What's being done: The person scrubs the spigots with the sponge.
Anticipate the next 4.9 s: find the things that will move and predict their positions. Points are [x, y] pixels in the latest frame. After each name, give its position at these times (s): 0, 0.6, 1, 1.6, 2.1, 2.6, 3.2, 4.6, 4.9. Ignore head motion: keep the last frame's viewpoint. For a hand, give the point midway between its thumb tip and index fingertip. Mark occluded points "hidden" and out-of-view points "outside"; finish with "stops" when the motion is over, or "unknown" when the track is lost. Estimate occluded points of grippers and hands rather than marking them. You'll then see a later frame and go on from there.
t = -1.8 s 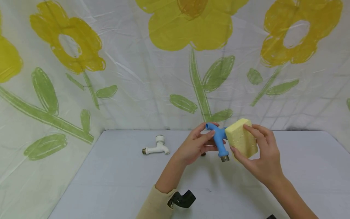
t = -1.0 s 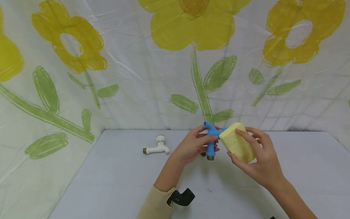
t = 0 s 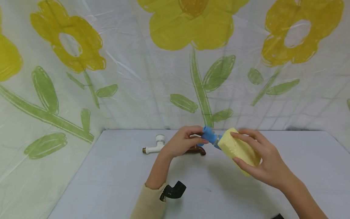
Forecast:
yellow sponge: [238, 150] [241, 158] [243, 160] [245, 159] [242, 143] [244, 137] [244, 138] [247, 137] [243, 139]
blue spigot: [211, 137] [216, 154] [216, 156] [216, 155] [211, 138] [216, 137] [220, 139] [224, 135] [220, 136]
left hand: [208, 140] [209, 150] [208, 152] [209, 150] [206, 139] [214, 134] stops
right hand: [229, 147] [232, 150] [234, 150] [235, 148] [239, 141] [243, 141] [239, 141] [245, 142] [240, 139]

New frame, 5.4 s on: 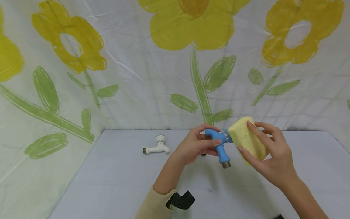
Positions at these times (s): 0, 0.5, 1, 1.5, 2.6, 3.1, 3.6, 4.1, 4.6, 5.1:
yellow sponge: [248, 140] [248, 143] [248, 141] [249, 144] [248, 144] [248, 143] [252, 141] [261, 141] [270, 143] [274, 141]
blue spigot: [220, 142] [221, 143] [220, 144] [221, 144] [221, 145] [219, 142] [218, 136] [217, 137] [221, 137] [226, 137]
left hand: [218, 137] [217, 139] [219, 140] [219, 140] [219, 143] [216, 138] [213, 134] [212, 130] [217, 134] [226, 136]
right hand: [243, 137] [245, 135] [243, 138] [249, 135] [245, 134] [244, 133] [249, 130] [257, 130] [266, 131] [270, 130]

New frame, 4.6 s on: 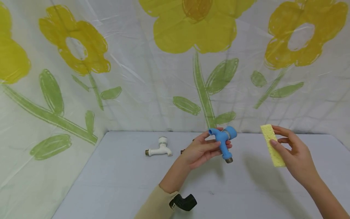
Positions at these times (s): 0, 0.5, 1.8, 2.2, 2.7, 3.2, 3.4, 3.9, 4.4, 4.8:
yellow sponge: [273, 145] [277, 144] [281, 146] [281, 146] [277, 146] [266, 146] [261, 145] [247, 142] [233, 140] [227, 140]
blue spigot: [223, 139] [231, 142] [241, 153] [241, 155] [240, 156] [233, 159] stops
brown spigot: [183, 151] [183, 151] [183, 151] [183, 151] [183, 151] [183, 151] [183, 151] [183, 151] [183, 151] [197, 154]
left hand: [219, 136] [228, 138] [238, 153] [238, 154] [234, 152] [218, 148] [210, 145] [192, 144] [190, 149] [189, 153]
right hand: [269, 134] [274, 133] [277, 136] [277, 136] [273, 136] [262, 136] [257, 135] [243, 132] [229, 130] [222, 131]

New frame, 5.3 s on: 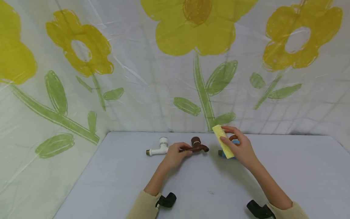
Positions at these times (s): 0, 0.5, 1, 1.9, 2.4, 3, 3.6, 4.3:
yellow sponge: [223, 141] [224, 144] [222, 145] [218, 145] [220, 144] [219, 143] [215, 144] [213, 145]
brown spigot: [196, 147] [197, 151] [198, 145] [201, 138] [202, 137] [203, 136] [202, 136] [206, 128]
left hand: [189, 151] [186, 151] [184, 146] [187, 141] [187, 141] [189, 141] [190, 142] [192, 142]
right hand: [219, 132] [220, 134] [217, 137] [213, 141] [214, 141] [212, 143] [208, 146] [205, 148]

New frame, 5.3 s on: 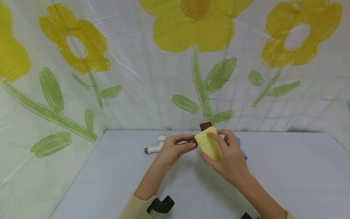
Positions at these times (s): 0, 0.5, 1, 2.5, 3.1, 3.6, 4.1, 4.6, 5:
yellow sponge: [209, 144] [210, 148] [211, 149] [209, 150] [210, 150] [211, 151] [216, 146] [219, 144] [220, 144]
brown spigot: [205, 128] [204, 129] [197, 139] [196, 141] [195, 144] [193, 145] [193, 147] [193, 145] [193, 145]
right hand: [203, 146] [204, 143] [205, 142] [205, 140] [205, 141] [206, 141] [210, 138] [215, 135] [215, 134]

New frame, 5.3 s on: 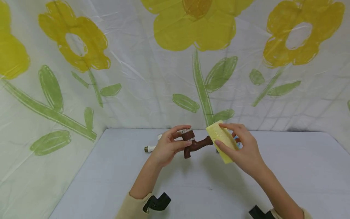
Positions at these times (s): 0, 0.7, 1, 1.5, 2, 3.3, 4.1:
yellow sponge: [222, 142] [221, 137] [218, 139] [215, 141] [211, 144] [206, 149] [209, 146]
brown spigot: [194, 144] [194, 144] [193, 144] [193, 144] [192, 144] [193, 137] [194, 139]
right hand: [215, 135] [214, 138] [212, 139] [207, 144] [205, 145] [198, 151] [203, 149]

